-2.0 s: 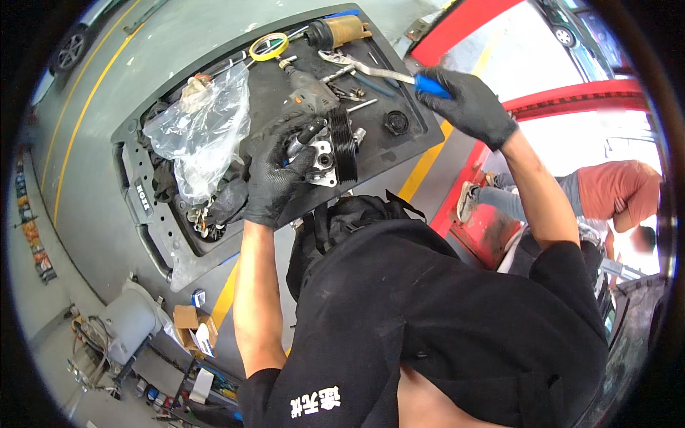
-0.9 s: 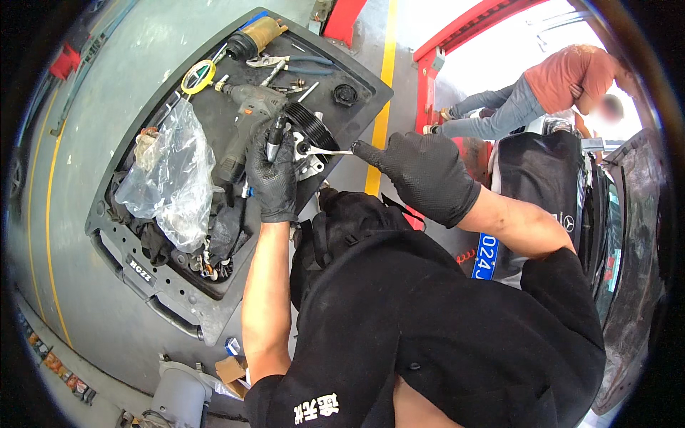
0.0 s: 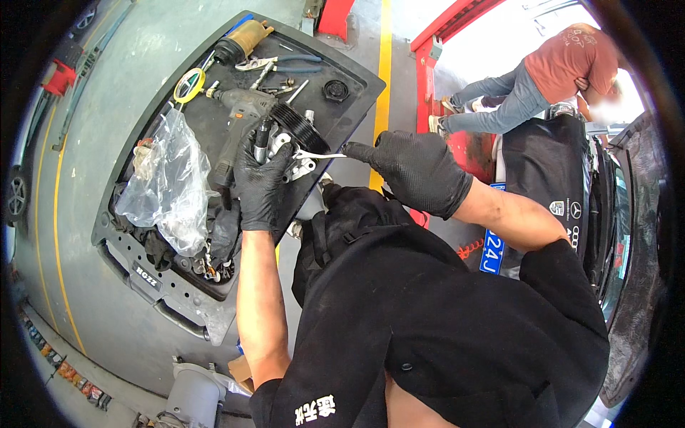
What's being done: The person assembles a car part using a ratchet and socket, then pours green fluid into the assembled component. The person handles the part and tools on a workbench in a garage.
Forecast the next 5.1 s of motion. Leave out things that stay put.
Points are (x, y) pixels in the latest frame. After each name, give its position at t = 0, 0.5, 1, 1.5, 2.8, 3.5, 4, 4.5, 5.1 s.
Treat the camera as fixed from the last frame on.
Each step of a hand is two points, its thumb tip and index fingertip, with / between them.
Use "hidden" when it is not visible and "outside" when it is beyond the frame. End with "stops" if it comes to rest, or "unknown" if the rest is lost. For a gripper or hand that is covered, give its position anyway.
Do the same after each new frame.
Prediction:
blue-handled forked pry tool: (345, 155) (340, 161) (324, 152) (328, 156) (312, 174) (316, 169) (316, 160) (303, 167) (295, 167)
left hand: (291, 144)/(273, 120) (295, 149)/(272, 118) (294, 149)/(274, 117) (278, 154)/(258, 128) (289, 167)/(273, 127) (290, 164)/(275, 128) (289, 162)/(272, 128) (287, 157)/(269, 124) (283, 146)/(269, 122)
right hand: (387, 173)/(347, 146) (360, 175)/(341, 152) (363, 180)/(332, 146) (354, 167)/(341, 147) (330, 193)/(319, 169) (339, 181)/(319, 166) (343, 173)/(321, 157) (329, 193)/(309, 162) (317, 191)/(302, 165)

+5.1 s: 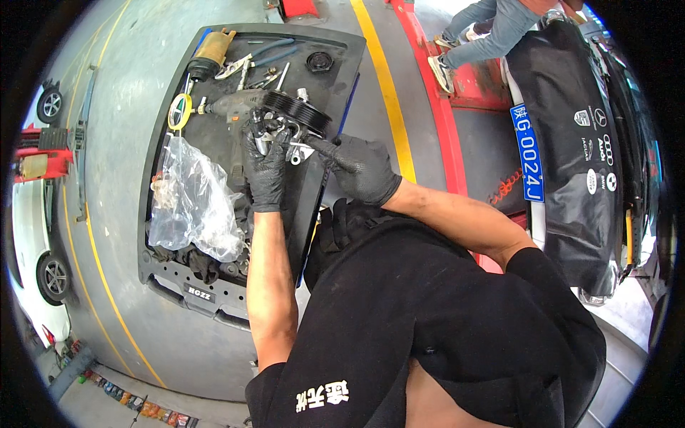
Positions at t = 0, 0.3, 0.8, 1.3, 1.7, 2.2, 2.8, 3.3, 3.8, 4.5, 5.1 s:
blue-handled forked pry tool: (303, 144) (311, 158) (301, 163) (309, 157) (307, 154) (334, 81) (215, 91) stops
slip-joint pliers with dark blue grips: (252, 60) (252, 60) (252, 60) (252, 60) (252, 60) (252, 60) (245, 66) (268, 36) (320, 63) (276, 71) (270, 68)
left hand: (286, 130)/(265, 113) (285, 127)/(254, 109) (280, 128)/(260, 108) (260, 109)/(265, 102) (256, 106)/(255, 97) (255, 101)/(253, 96) (269, 129)/(253, 128) (271, 124)/(251, 125) (280, 117)/(261, 114) stops
right hand: (334, 160)/(310, 141) (317, 168)/(306, 148) (303, 180)/(298, 154) (312, 174)/(307, 151) (316, 171)/(312, 157) (338, 99)/(335, 85) (246, 66)/(226, 55) (290, 37)/(284, 47) (367, 40)/(348, 43) (308, 34)/(295, 46) (292, 20)/(287, 37)

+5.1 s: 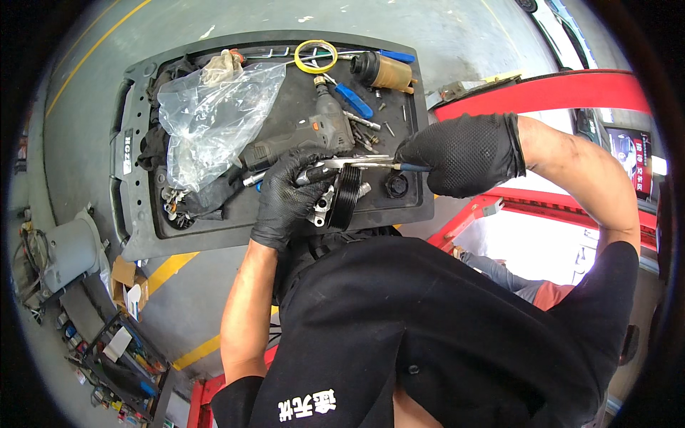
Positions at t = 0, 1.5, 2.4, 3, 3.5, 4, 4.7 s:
slip-joint pliers with dark blue grips: (383, 163) (387, 174) (396, 170) (392, 169) (402, 170) (397, 113) (379, 111)
black pump inlet pipe fitting: (316, 174) (315, 177) (321, 174) (322, 175) (330, 176) (322, 184) hidden
left hand: (331, 176)/(327, 158) (327, 186)/(327, 167) (334, 181)/(337, 163) (333, 184)/(334, 166) (340, 182)/(340, 166) (339, 188)/(334, 173) (346, 185)/(357, 169)
right hand: (442, 179)/(421, 172) (431, 193)/(418, 180) (430, 195)/(436, 182) (424, 190)/(423, 182) (442, 185)/(438, 177) (394, 127)/(393, 112) (369, 108)/(372, 94)

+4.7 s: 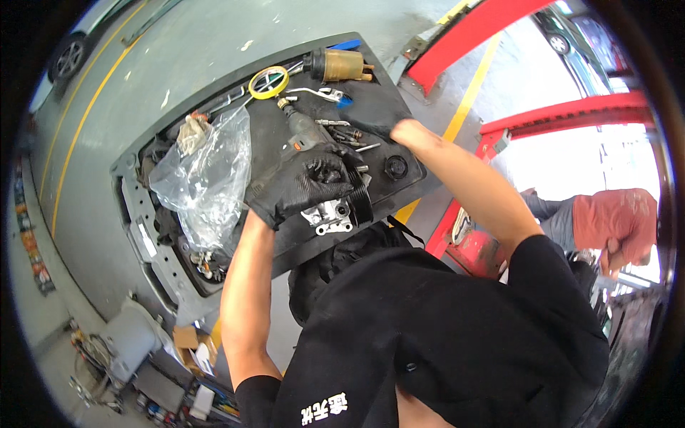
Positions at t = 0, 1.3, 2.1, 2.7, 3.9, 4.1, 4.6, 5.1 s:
blue-handled forked pry tool: (338, 100) hidden (359, 156) (359, 270) (372, 262) (371, 266) (368, 255) (369, 250)
slip-joint pliers with dark blue grips: (348, 107) (375, 110) stops
left hand: (347, 188)/(351, 169) (368, 164)/(374, 150) (333, 223)/(341, 172) (324, 228)/(355, 198) (323, 232)/(351, 199) (327, 230)/(354, 200) (329, 232)/(355, 201) (324, 231)/(342, 196)
right hand: (338, 109)/(336, 93) (353, 167)/(356, 150) (349, 173)/(354, 169) (364, 284)/(365, 277) (380, 281)/(388, 272) (374, 283)/(383, 277) (371, 272)/(374, 262) (372, 263)/(373, 248)

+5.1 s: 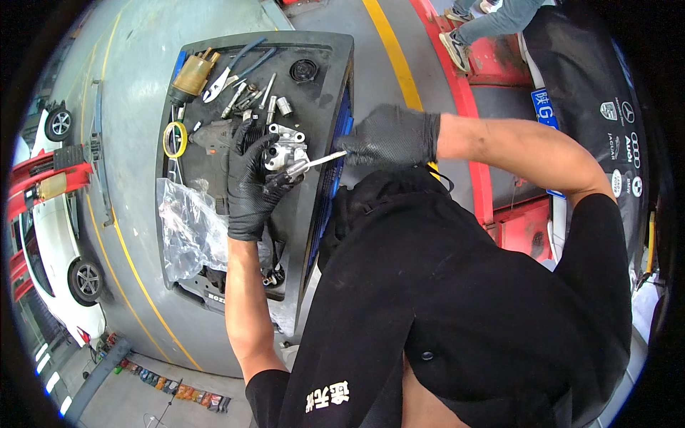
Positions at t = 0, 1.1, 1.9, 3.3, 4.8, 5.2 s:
blue-handled forked pry tool: (342, 153) (334, 157) (338, 163) (282, 115) (293, 121) (293, 121)
metal pump with black pulley: (283, 151) (281, 150) (280, 148) (264, 147) (285, 150) (271, 155)
slip-joint pliers with dark blue grips: (231, 73) (231, 73) (231, 73) (231, 73) (338, 205) (338, 204)
left hand: (298, 177)/(279, 142) (291, 169)/(272, 138) (279, 167)/(265, 132) (277, 175)/(281, 179) (288, 152)/(280, 131) (282, 147)/(256, 146)
right hand: (358, 160)/(345, 147) (348, 164)/(340, 156) (349, 171)/(348, 167) (291, 171)/(268, 158) (398, 242)/(366, 230) (362, 246)/(351, 239)

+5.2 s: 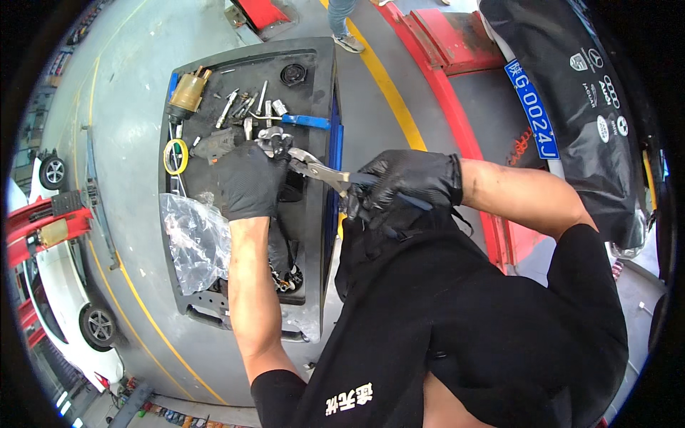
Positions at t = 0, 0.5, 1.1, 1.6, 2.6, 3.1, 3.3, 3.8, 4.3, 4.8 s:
metal pump with black pulley: (274, 152) (267, 188) (281, 180) (281, 181) (266, 177) (262, 164) (262, 169) (254, 170) (253, 175) (259, 184)
slip-joint pliers with dark blue grips: (348, 180) (319, 190) (296, 173) (286, 176) (408, 190) (370, 167) (351, 144) (295, 94) (274, 103) (266, 92)
black pump inlet pipe fitting: hidden (262, 148) (261, 147) (267, 150) (343, 156) (310, 154) (295, 131) hidden hidden hidden
left hand: (283, 141)/(258, 146) (269, 151)/(260, 134) (274, 154)/(274, 139) (291, 155)/(293, 141) (253, 153)/(243, 136) (279, 157)/(240, 149) (281, 162)/(248, 153) (271, 155)/(233, 165) (268, 161)/(234, 172) (271, 187)/(237, 182)
right hand: (379, 217)/(366, 214) (343, 212)/(336, 214) (310, 190)/(310, 199) (310, 196)/(318, 200) (447, 214)/(441, 211) (401, 192)/(386, 177) (382, 168)/(368, 157) (318, 112)/(315, 108) (296, 122)/(288, 107) (262, 171)/(243, 163)

